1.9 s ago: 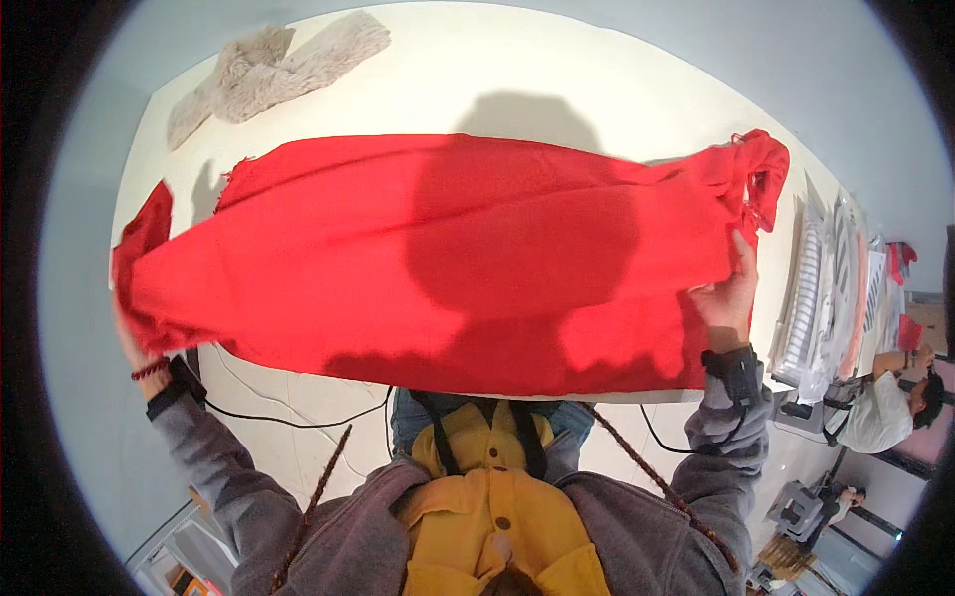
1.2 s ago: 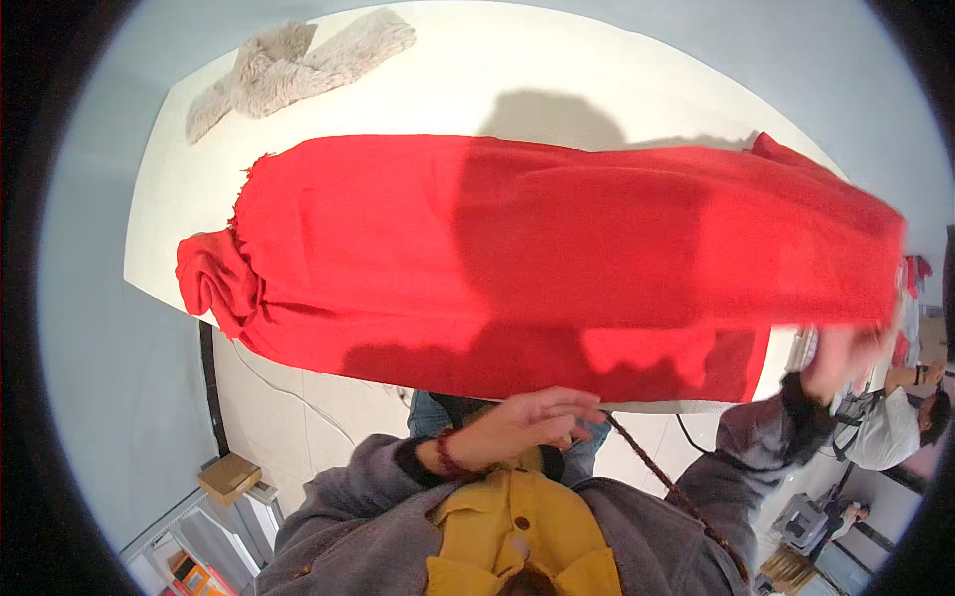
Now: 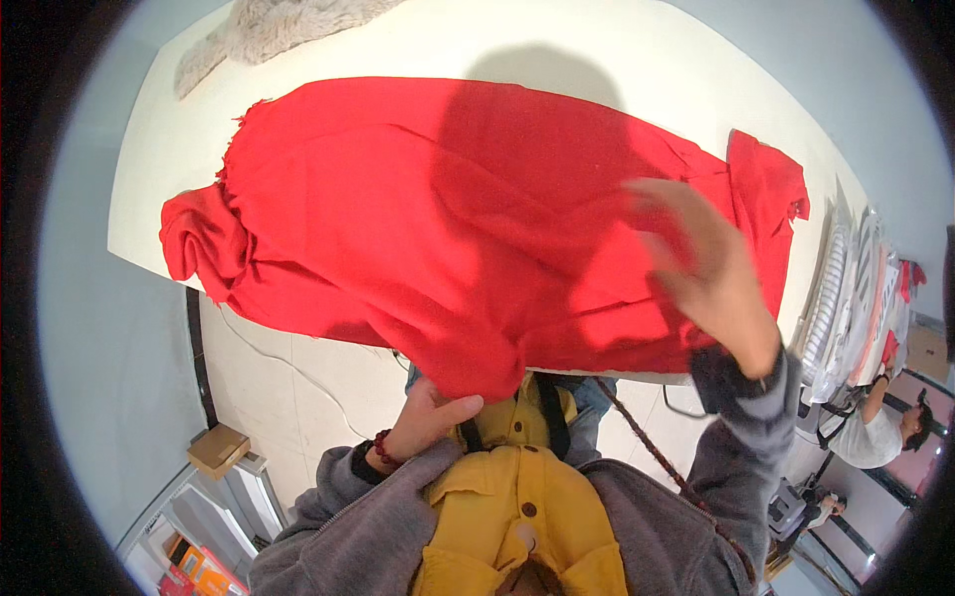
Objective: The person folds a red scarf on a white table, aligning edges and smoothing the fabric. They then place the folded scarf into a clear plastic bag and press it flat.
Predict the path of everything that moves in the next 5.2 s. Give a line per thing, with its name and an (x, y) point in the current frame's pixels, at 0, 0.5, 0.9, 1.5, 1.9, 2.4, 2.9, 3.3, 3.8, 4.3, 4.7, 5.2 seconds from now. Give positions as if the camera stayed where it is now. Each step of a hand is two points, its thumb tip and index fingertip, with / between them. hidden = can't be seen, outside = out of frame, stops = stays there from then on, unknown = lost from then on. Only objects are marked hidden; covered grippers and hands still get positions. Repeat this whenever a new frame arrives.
red fringed scarf: (470, 261) (462, 272) (479, 257) (466, 300) (457, 309) (458, 324) (440, 377) (458, 364) (484, 277) (489, 239) (505, 272) (511, 282)
left hand: (475, 399)/(472, 349) (412, 353)/(453, 332) (429, 356)/(470, 346) (461, 420)/(488, 377) (452, 426)/(483, 382) (435, 386)/(474, 346) (423, 367)/(475, 327) (422, 362)/(492, 319) (327, 393)/(419, 320) (462, 369)/(442, 311) (459, 443)/(465, 430) (713, 432)/(688, 458)
right hand: (659, 240)/(650, 196) (539, 240)/(569, 235) (615, 188)/(592, 174) (517, 186)/(527, 207) (481, 199)/(534, 215) (481, 221)/(532, 270) (475, 212)/(482, 249) (491, 212)/(464, 275) (715, 104)/(686, 90) (783, 136)/(729, 92) (737, 111)/(708, 96) (777, 259)/(776, 284)

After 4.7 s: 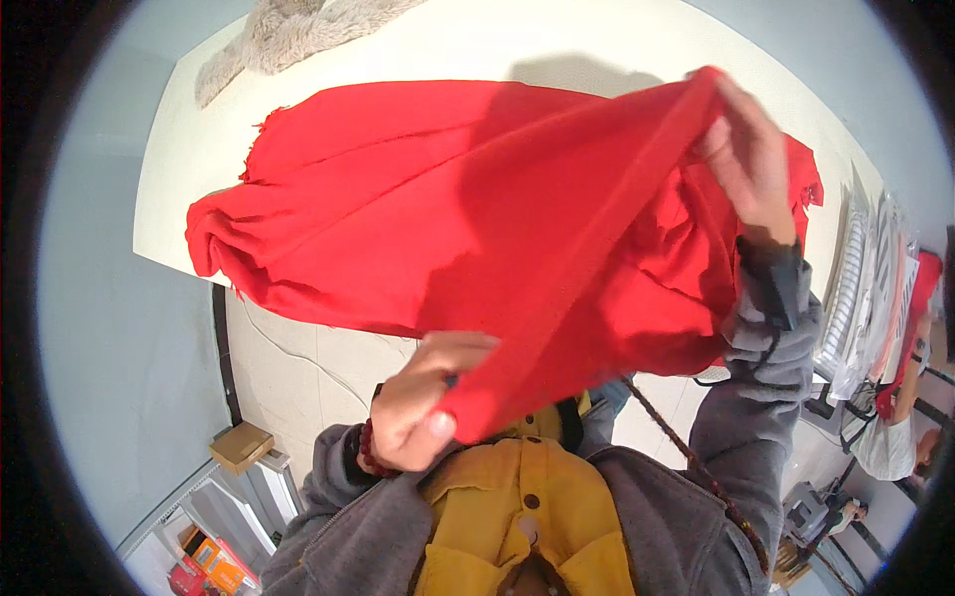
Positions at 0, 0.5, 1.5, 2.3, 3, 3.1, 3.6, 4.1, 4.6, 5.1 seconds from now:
red fringed scarf: (500, 253) (512, 267) (536, 276) (645, 241) (496, 290) (493, 246) (498, 284) (505, 287) (493, 332) (487, 306)
left hand: (455, 420)/(465, 411) (712, 414)/(688, 444) (708, 480)/(692, 476) (688, 282)/(719, 265) (158, 230)/(155, 202) (164, 242)/(162, 218) (210, 304)/(210, 290) (217, 318)/(218, 307) (226, 380)/(228, 367) (209, 337)/(224, 311)
right hand: (730, 90)/(700, 78) (785, 240)/(785, 267) (751, 339)/(716, 306) (892, 309)/(886, 254) (835, 282)/(817, 260) (838, 279)/(821, 256) (813, 280)/(790, 273) (836, 301)/(821, 303) (818, 319)/(811, 313) (807, 309)/(810, 304)

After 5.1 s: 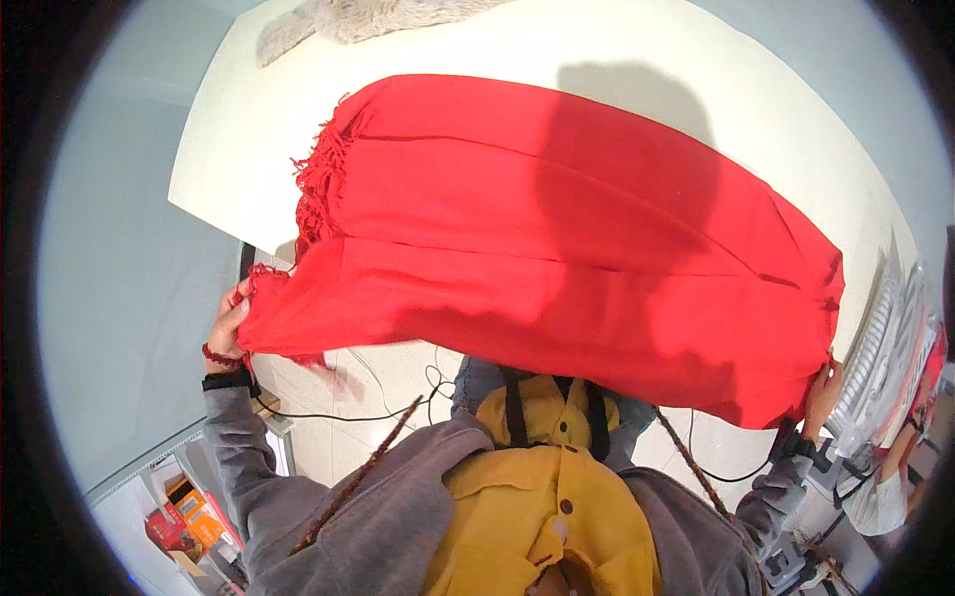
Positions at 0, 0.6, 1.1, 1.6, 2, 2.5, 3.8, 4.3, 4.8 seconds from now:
red fringed scarf: (537, 316) (525, 318) (548, 319) (548, 325) (558, 303) (549, 312) (563, 355) (547, 424) (541, 461)
left hand: (241, 301)/(259, 276) (282, 169)/(289, 164) (362, 163)/(376, 152) (376, 261)/(380, 233) (394, 150)/(388, 140) (353, 176)/(337, 167) (291, 305)/(288, 271) (220, 329)/(208, 311) (206, 274)/(192, 250)
right hand: (828, 363)/(831, 359) (830, 365)/(830, 368) (749, 297)/(751, 278) (736, 325)/(746, 322) (737, 250)/(745, 255) (755, 285)/(759, 291) (796, 409)/(814, 399) (836, 526)/(845, 499) (861, 467)/(873, 452)

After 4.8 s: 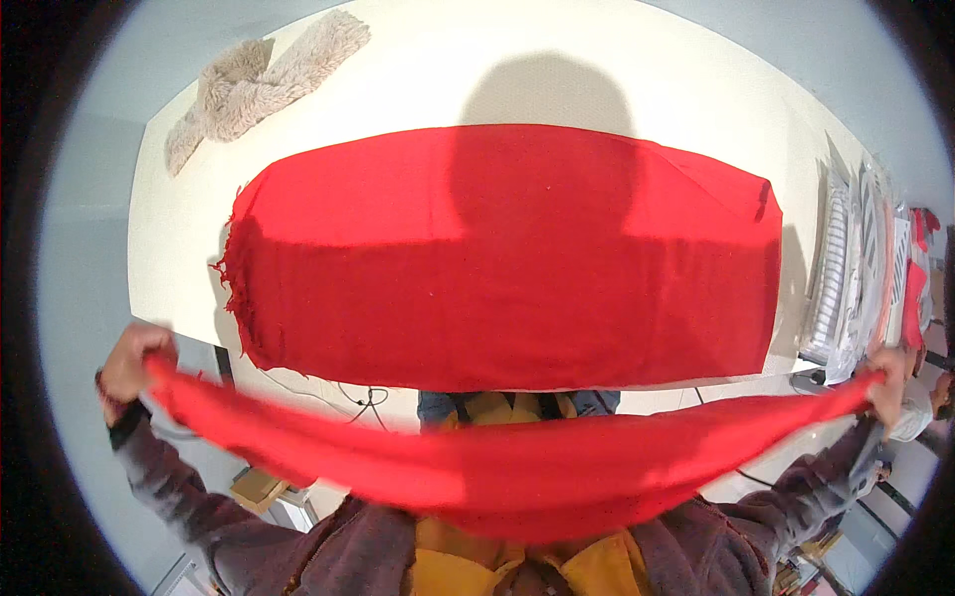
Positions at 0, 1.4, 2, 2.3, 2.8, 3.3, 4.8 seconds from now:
red fringed scarf: (507, 474) (510, 329) (528, 321) (528, 321) (514, 319) (508, 312) (528, 266)
red fringed scarf: (507, 256) (507, 256) (543, 211) (543, 208) (512, 190) stops
left hand: (175, 380)/(159, 362) (210, 188)/(215, 162) (349, 266)/(375, 214) (350, 252)/(369, 215) (362, 252)/(372, 228) (343, 250)/(335, 238) (420, 174)/(436, 154)
right hand: (860, 391)/(870, 371) (801, 234)/(801, 226) (779, 224)/(775, 204) (792, 181)/(789, 165) (704, 275)/(706, 244) (707, 257)/(727, 260) (706, 213)/(685, 190)

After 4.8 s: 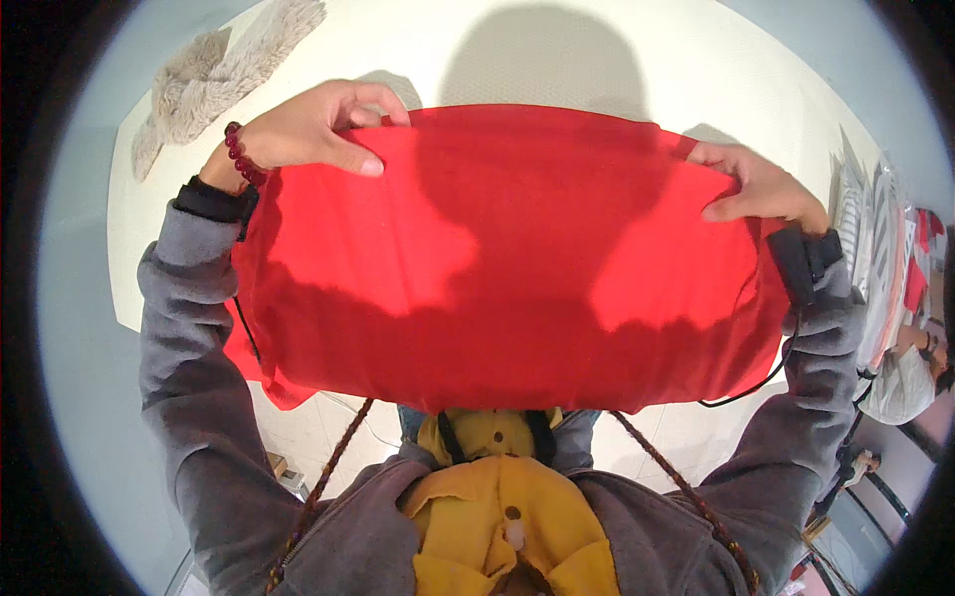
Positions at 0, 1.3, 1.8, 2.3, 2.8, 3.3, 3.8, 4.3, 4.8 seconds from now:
red fringed scarf: (507, 268) (535, 260) (515, 263) (463, 264) (474, 259) (477, 261) (484, 262) (491, 261) (498, 257)
red fringed scarf: (515, 116) (559, 117) hidden hidden hidden (477, 114) (477, 114) hidden hidden
left hand: (376, 174)/(397, 147) (280, 159)/(284, 149) (232, 233)/(236, 202) (194, 204)/(193, 207) (243, 209)/(241, 180) (192, 185)/(189, 194) (201, 129)/(198, 137) (216, 137)/(211, 141) (241, 120)/(240, 106)
right hand: (712, 212)/(689, 184) (784, 173)/(780, 173) (788, 270)/(785, 269) (804, 273)/(798, 272) (807, 296)/(813, 286) (712, 168)/(722, 153) (721, 169)/(729, 154) (736, 161)/(744, 154) (738, 147)/(747, 142)

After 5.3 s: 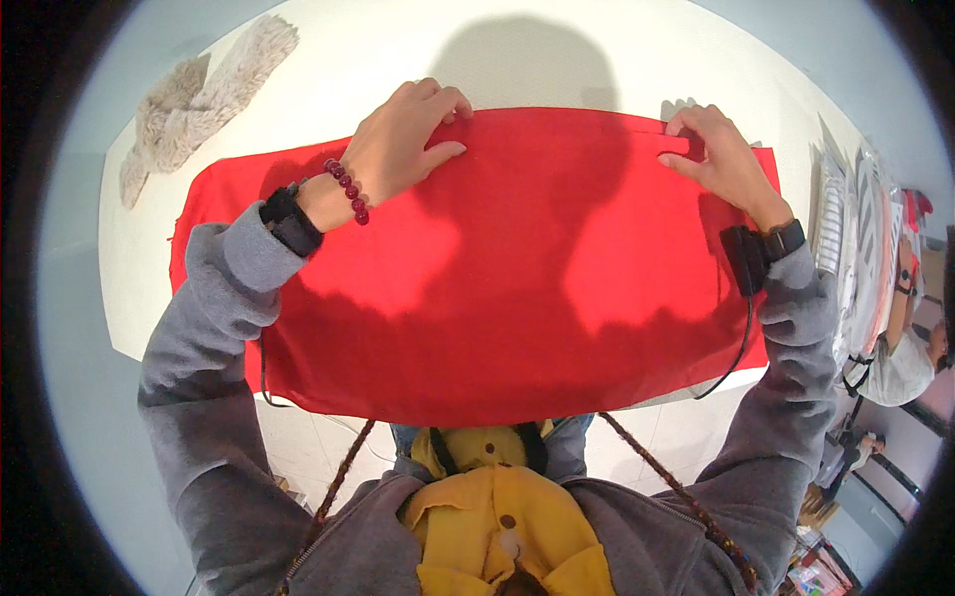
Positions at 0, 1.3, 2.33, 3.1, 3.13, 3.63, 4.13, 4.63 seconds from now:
red fringed scarf: (485, 268) (515, 248) (471, 231) (508, 231) (509, 230) (472, 229) (429, 264) (381, 296)
left hand: (456, 138)/(459, 116) (388, 118)/(378, 105) (574, 442)/(602, 427) (545, 372)/(549, 362) (546, 374)/(549, 366) (464, 426)/(467, 418) (246, 379)/(228, 372) (201, 360)/(202, 367)
right hand: (665, 153)/(683, 135) (779, 241)/(786, 245) (827, 235)/(803, 212) (771, 312)/(759, 309) (769, 313)/(758, 312) (755, 315)/(756, 316) (781, 315)/(784, 321) (750, 320)/(773, 295)

